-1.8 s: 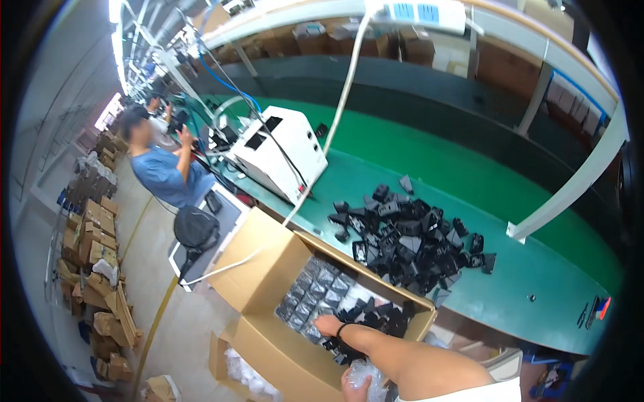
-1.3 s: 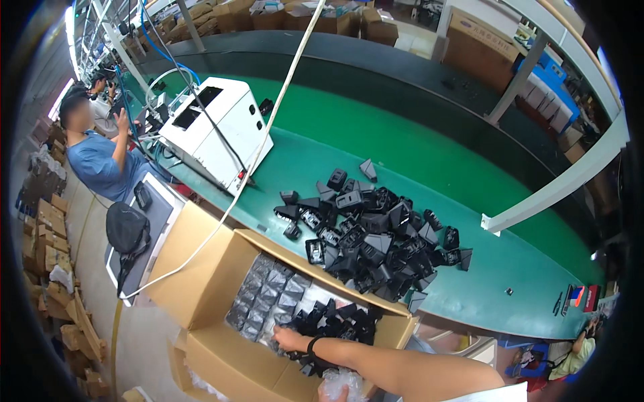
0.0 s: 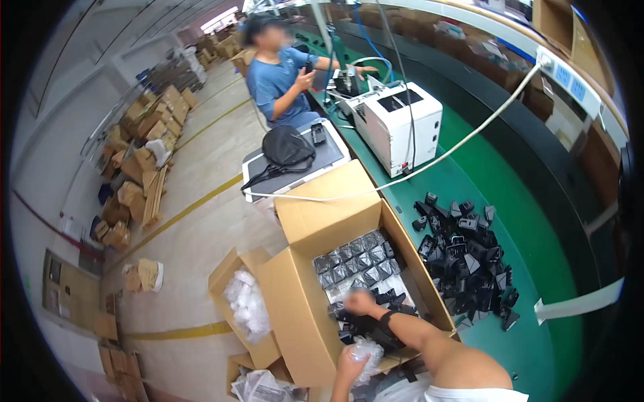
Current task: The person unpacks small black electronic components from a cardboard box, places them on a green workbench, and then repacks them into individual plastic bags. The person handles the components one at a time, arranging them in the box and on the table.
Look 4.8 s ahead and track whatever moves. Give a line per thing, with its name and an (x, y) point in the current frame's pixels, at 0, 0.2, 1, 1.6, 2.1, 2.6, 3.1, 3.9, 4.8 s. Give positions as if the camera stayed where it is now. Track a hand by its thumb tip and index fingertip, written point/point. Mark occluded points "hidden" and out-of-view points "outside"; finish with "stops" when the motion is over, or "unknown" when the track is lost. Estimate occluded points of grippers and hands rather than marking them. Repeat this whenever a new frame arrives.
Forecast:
wad of clear plastic bags: (365, 357) (364, 355) (388, 343) (371, 346) (367, 311) (356, 325) (368, 319) (379, 314) (331, 331)
left hand: (370, 354)/(360, 347) (367, 352)/(352, 345) (391, 340)/(379, 333) (362, 333)/(367, 328) (348, 301)/(358, 288) (350, 299)/(363, 289) (351, 303)/(360, 296) (383, 305)/(381, 304) (336, 318)/(345, 303)
right hand: (350, 305)/(350, 304) (369, 307)/(371, 306) (395, 299)/(393, 298) (376, 356)/(358, 335) (350, 301)/(345, 293) (350, 340)/(349, 329) (345, 306)/(351, 310) (362, 294)/(348, 304) (338, 318)/(337, 314)

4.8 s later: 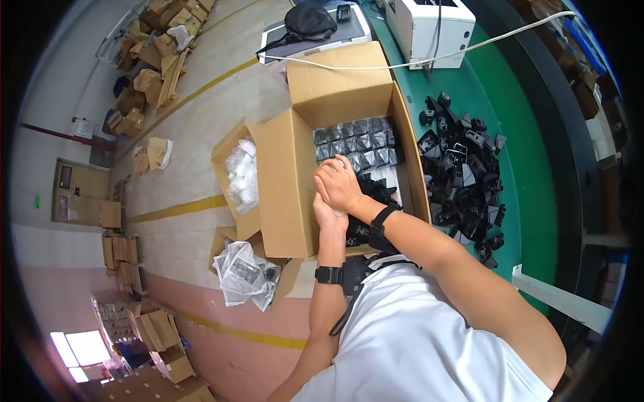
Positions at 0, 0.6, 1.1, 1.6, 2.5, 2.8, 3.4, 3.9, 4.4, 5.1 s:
wad of clear plastic bags: (311, 199) (286, 204) (299, 209) (302, 205) stops
small bunch of clear plastic bags: hidden (349, 167) (352, 173) (359, 172) (348, 170) (344, 170) (352, 178) (354, 183) (356, 184) (355, 198)
left hand: (317, 182)/(330, 171) (291, 191)/(296, 201) (300, 198)/(297, 201) (300, 196)/(297, 199) stops
right hand: (318, 180)/(318, 177) (367, 180)/(366, 187) (356, 166)/(358, 161) (363, 156)/(364, 156) (326, 153)/(316, 138) (355, 169)/(353, 165) (364, 178)/(364, 179) (361, 177)/(362, 178) (373, 178)/(371, 177) (366, 195)/(370, 194)

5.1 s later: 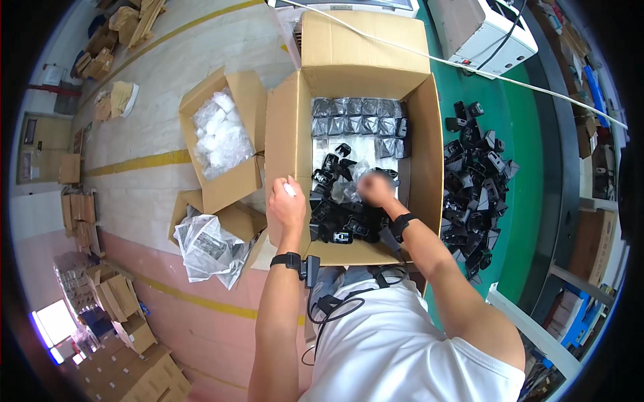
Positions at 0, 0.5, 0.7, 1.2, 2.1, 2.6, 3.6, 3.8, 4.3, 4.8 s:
wad of clear plastic bags: (289, 189) (289, 188) (289, 189) (288, 191) (331, 204) (304, 184) (334, 220) (336, 221) (292, 200) (296, 202)
small bunch of clear plastic bags: (348, 186) (339, 176) (342, 174) (337, 174) hidden hidden hidden hidden hidden hidden
black plastic component: hidden hidden hidden hidden (406, 151) (406, 151) (406, 151) (406, 151) (398, 144) (387, 160)
left hand: (291, 178)/(286, 181) (292, 178)/(286, 182) (291, 178)/(285, 183) (291, 178)/(285, 183) (342, 202)/(336, 194) (308, 187)/(304, 176) (337, 216)/(339, 197) (346, 224)/(338, 212) (308, 200)/(302, 191) (304, 205)/(299, 197)
right hand: (361, 184)/(365, 183) (353, 183)/(353, 180) (353, 182)/(354, 180) (354, 182)/(352, 179) (337, 197)/(330, 191) (373, 144)/(375, 144) (354, 215)/(357, 210) (345, 213)/(338, 209) (402, 155)/(404, 141) (379, 164)/(380, 167)

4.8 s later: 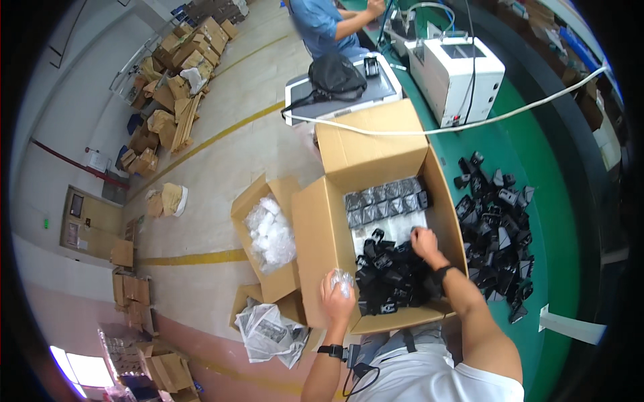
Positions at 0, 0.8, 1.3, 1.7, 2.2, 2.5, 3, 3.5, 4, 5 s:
wad of clear plastic bags: (342, 282) (343, 260) (336, 242) (342, 249) (342, 248) (342, 248) (335, 253) (342, 249) (340, 250) (337, 251)
left hand: (348, 284)/(344, 278) (351, 272)/(344, 265) (351, 263)/(344, 252) (352, 262)/(345, 252) (352, 261)/(345, 251) (352, 261)/(344, 251) (349, 263)/(341, 254) (354, 260)/(345, 252) (352, 260)/(343, 253) (349, 262)/(340, 254)
right hand: (412, 238)/(414, 239) (386, 237)/(387, 239) (359, 219)/(360, 206) (361, 226)/(364, 215) (359, 233)/(361, 233) (367, 263)/(369, 264) (363, 224)/(365, 226) (386, 238)/(391, 236) (377, 219)/(379, 220) (388, 210)/(389, 211)

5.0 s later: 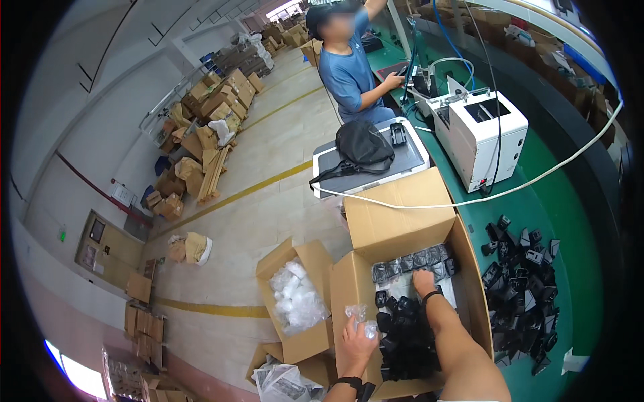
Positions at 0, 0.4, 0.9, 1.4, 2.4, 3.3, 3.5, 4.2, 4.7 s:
right hand: (413, 275)/(415, 276) (425, 285)/(429, 285) (425, 293)/(429, 289) (417, 291)/(414, 288) (428, 285)/(433, 283) (440, 274)/(440, 268) (440, 273)/(441, 271) (446, 280)/(447, 282) (438, 282)/(441, 281)

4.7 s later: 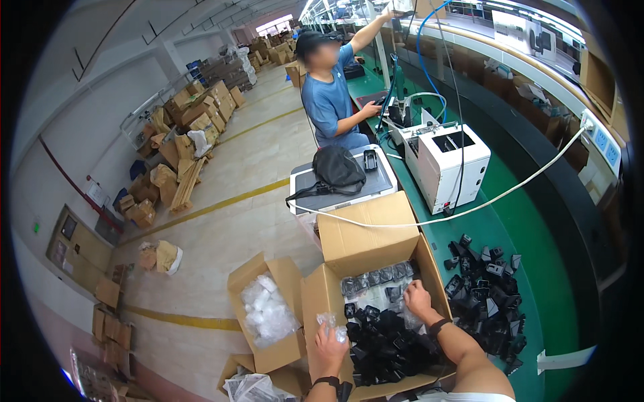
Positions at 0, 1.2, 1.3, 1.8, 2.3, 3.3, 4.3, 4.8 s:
loose clear plastic bags: (411, 316) hidden hidden (391, 300) hidden hidden hidden (399, 310)
right hand: (404, 295)/(407, 294) (392, 269)/(393, 267) (388, 274)/(392, 270) (385, 281)/(387, 282) (398, 283)/(398, 282) (404, 286)/(406, 287) (400, 277)/(400, 276) (390, 306)/(392, 303)

